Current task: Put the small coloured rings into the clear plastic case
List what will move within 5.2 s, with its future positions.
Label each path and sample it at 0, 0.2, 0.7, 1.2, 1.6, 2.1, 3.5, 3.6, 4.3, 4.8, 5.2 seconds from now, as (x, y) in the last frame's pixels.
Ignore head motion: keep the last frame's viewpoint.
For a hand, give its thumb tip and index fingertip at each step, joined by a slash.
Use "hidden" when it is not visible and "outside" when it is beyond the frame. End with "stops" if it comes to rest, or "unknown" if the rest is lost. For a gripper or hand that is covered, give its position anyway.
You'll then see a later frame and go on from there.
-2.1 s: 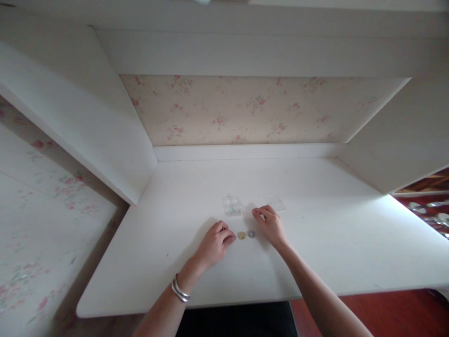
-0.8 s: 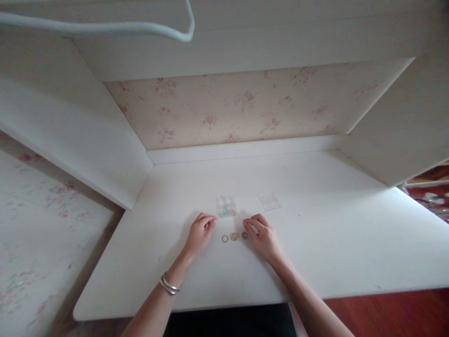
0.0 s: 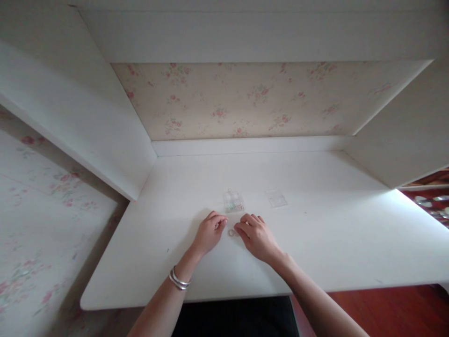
left hand: (225, 220)/(229, 222) (233, 235)/(234, 235) (233, 237)/(233, 240) (237, 220)/(238, 222) (244, 204)/(245, 207) (234, 223)/(236, 226) (232, 230)/(235, 232) (233, 230)/(235, 233) (244, 234)/(246, 235) (243, 225)/(243, 228) (241, 203)/(241, 204)
right hand: (238, 228)/(234, 230) (245, 210)/(242, 210) (250, 204)/(246, 205) (263, 216)/(259, 218) (265, 217)/(259, 218) (253, 236)/(248, 234) (243, 194)/(240, 195) (249, 195)/(245, 196) (261, 223)/(256, 223) (255, 234)/(249, 233) (250, 236)/(247, 238)

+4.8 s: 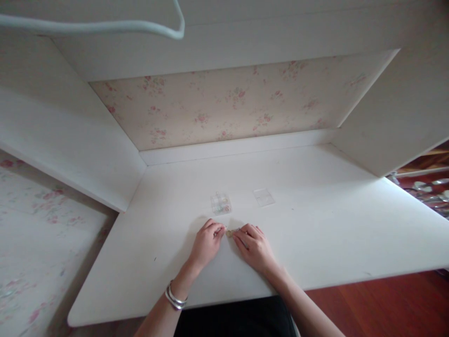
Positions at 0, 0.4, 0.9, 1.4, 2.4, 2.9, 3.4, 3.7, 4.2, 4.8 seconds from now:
left hand: (225, 228)/(227, 230) (223, 205)/(225, 206) (219, 201)/(223, 199) (229, 239)/(232, 235) (229, 239)/(231, 239) (225, 226)/(227, 228) (223, 197)/(224, 197) (220, 197)/(222, 198) (216, 219)/(219, 221) (216, 224)/(220, 226)
right hand: (237, 236)/(233, 235) (234, 238)/(231, 240) (239, 232)/(234, 232) (233, 221)/(229, 222) (240, 209)/(238, 211) (238, 238)/(233, 237) (236, 241)/(233, 243) (235, 241)/(233, 243) (232, 223)/(230, 224) (226, 197)/(224, 199)

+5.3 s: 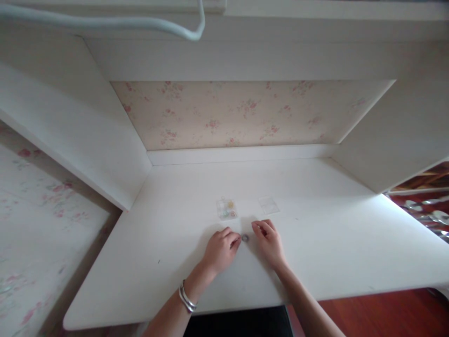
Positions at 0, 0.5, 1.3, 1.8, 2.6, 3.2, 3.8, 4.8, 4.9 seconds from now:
small green ring: hidden hidden hidden hidden (244, 237) (244, 237) (249, 236) (226, 199) (226, 199)
left hand: (239, 240)/(242, 241) (246, 239)/(249, 240) (223, 204)/(225, 204) (227, 228)/(229, 227) (225, 231)/(229, 231) (239, 241)/(242, 239) (247, 237)/(250, 239) (216, 210)/(219, 209) (214, 211)/(216, 209)
right hand: (255, 224)/(251, 225) (256, 227)/(252, 228) (250, 238)/(244, 239) (248, 233)/(243, 233) (229, 203)/(226, 203) (253, 224)/(250, 226) (255, 225)/(251, 227) (251, 234)/(246, 235) (251, 234)/(246, 235)

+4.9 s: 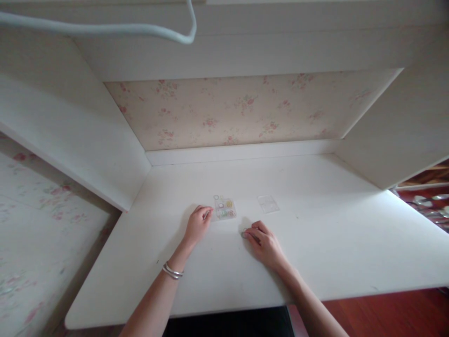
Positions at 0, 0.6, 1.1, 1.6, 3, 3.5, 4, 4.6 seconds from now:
left hand: (211, 211)/(214, 209) (214, 202)/(215, 204) (220, 205)/(221, 206) (217, 221)/(220, 223) (245, 238)/(247, 241) (226, 207)/(226, 208) (214, 205)/(216, 205) (211, 213)/(214, 213)
right hand: (248, 234)/(244, 235) (250, 231)/(245, 233) (251, 231)/(246, 232) (240, 221)/(237, 223) (260, 215)/(255, 216) (260, 216)/(255, 217) (247, 235)/(244, 238) (229, 209)/(226, 210)

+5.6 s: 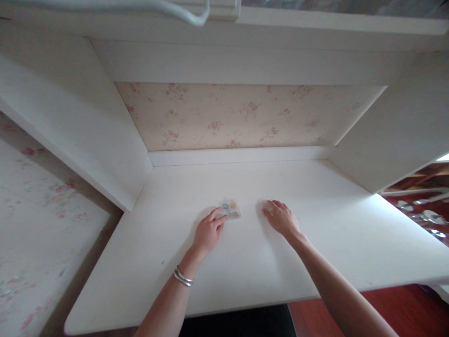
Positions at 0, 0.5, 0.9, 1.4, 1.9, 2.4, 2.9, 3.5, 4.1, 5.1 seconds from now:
clear plastic compartment case: (231, 210) (234, 215) (235, 218) (234, 218) (234, 217) (234, 217) (234, 217) (235, 219) (233, 225) (235, 227)
clear plastic lid: (269, 206) (258, 203) (237, 214) (235, 215) (234, 214) (234, 214) (235, 214) (236, 217) (234, 223) (235, 225)
left hand: (222, 223)/(230, 216) (224, 228)/(233, 223) (229, 228)/(230, 216) (231, 229)/(230, 215) (229, 228)/(235, 217) (231, 224)/(232, 212) (233, 224)/(231, 207) (234, 228)/(232, 211) (235, 240)/(232, 215) (236, 242)/(236, 219)
right hand: (266, 210)/(265, 203) (267, 202)/(265, 196) (248, 212)/(245, 208) (246, 216)/(242, 209) (244, 217)/(240, 209) (243, 215)/(240, 208) (243, 216)/(238, 207) (243, 222)/(240, 208) (244, 235)/(237, 216) (246, 222)/(243, 214)

